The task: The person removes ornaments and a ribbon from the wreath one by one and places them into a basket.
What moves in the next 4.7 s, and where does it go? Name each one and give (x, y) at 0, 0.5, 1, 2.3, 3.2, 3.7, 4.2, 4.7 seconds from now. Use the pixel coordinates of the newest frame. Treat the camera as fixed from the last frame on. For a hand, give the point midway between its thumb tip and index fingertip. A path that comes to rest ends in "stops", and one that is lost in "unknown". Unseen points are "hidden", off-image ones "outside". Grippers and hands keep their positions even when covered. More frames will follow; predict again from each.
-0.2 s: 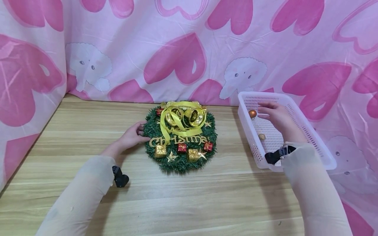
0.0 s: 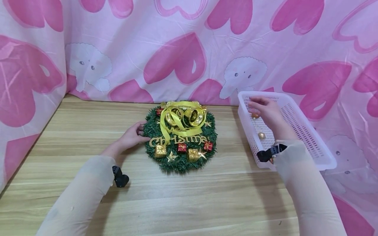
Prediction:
yellow satin ribbon: (179, 117) (179, 117) (179, 117) (179, 117) (176, 117) (176, 116) (181, 111) (188, 106)
right hand: (249, 100) (220, 105) (200, 117) (180, 132) (178, 132) (179, 130) (187, 117) (195, 106)

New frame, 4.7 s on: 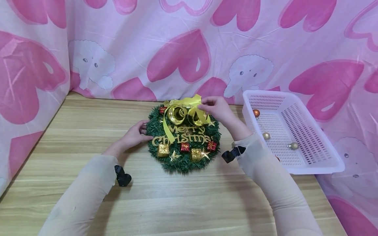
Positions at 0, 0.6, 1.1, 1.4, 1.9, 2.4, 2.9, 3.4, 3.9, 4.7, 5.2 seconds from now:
yellow satin ribbon: (192, 105) (195, 107) (195, 108) (194, 110) (195, 110) (197, 109) (200, 107) (204, 102) (209, 99) (217, 96) hidden
right hand: (199, 105) (206, 110) (207, 116) (207, 116) (207, 117) (211, 114) (215, 105) (220, 99) (225, 96) (234, 91) unknown

